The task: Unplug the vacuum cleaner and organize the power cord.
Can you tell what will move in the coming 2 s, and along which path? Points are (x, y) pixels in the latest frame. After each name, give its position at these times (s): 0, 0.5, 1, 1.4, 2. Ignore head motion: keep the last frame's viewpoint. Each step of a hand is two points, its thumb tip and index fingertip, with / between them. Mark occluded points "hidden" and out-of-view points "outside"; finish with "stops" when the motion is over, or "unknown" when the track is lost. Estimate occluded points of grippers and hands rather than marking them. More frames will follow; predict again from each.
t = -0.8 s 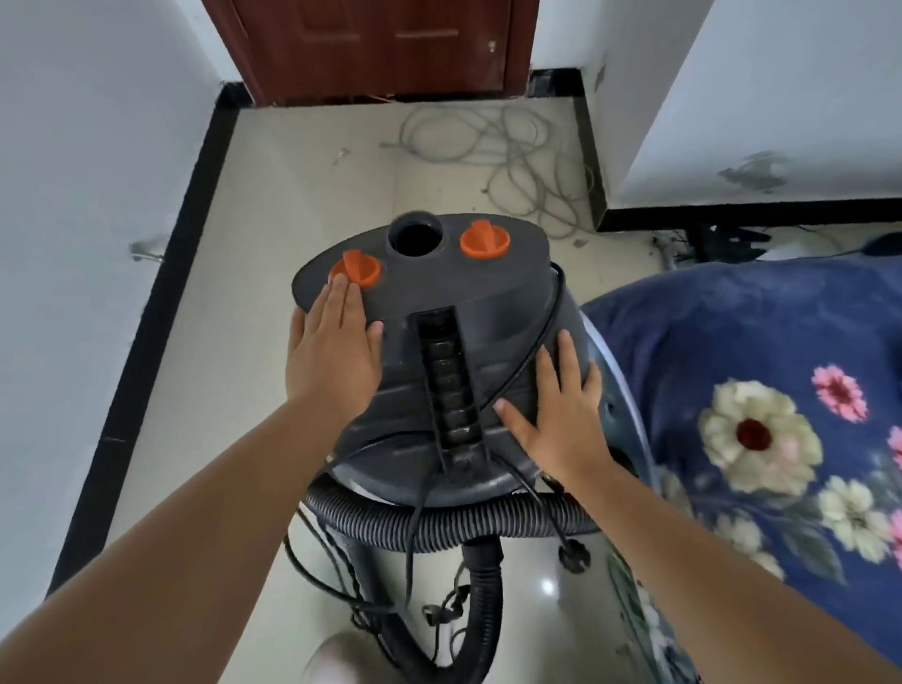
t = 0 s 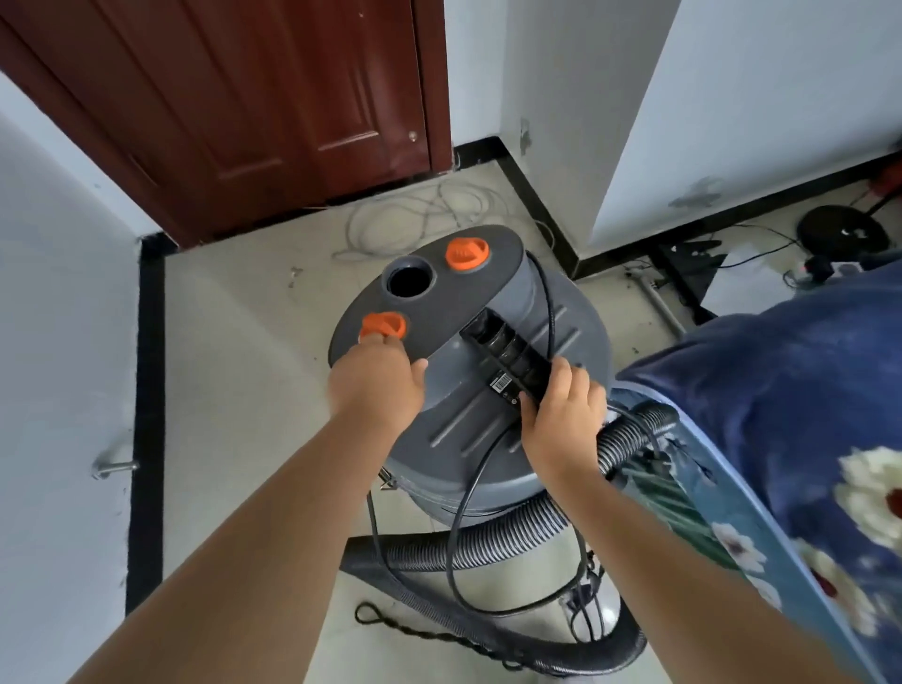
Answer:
gray canister vacuum cleaner: (475, 374) (414, 275) (381, 244) (464, 238) (639, 207)
left hand: (416, 350)/(388, 331) (344, 255)/(322, 242) (346, 214)/(318, 238) (436, 226)/(413, 229) (659, 193)/(628, 206)
right hand: (516, 412)/(547, 387) (469, 258)/(475, 218) (434, 219)/(423, 189) (520, 209)/(501, 180) (702, 161)/(679, 136)

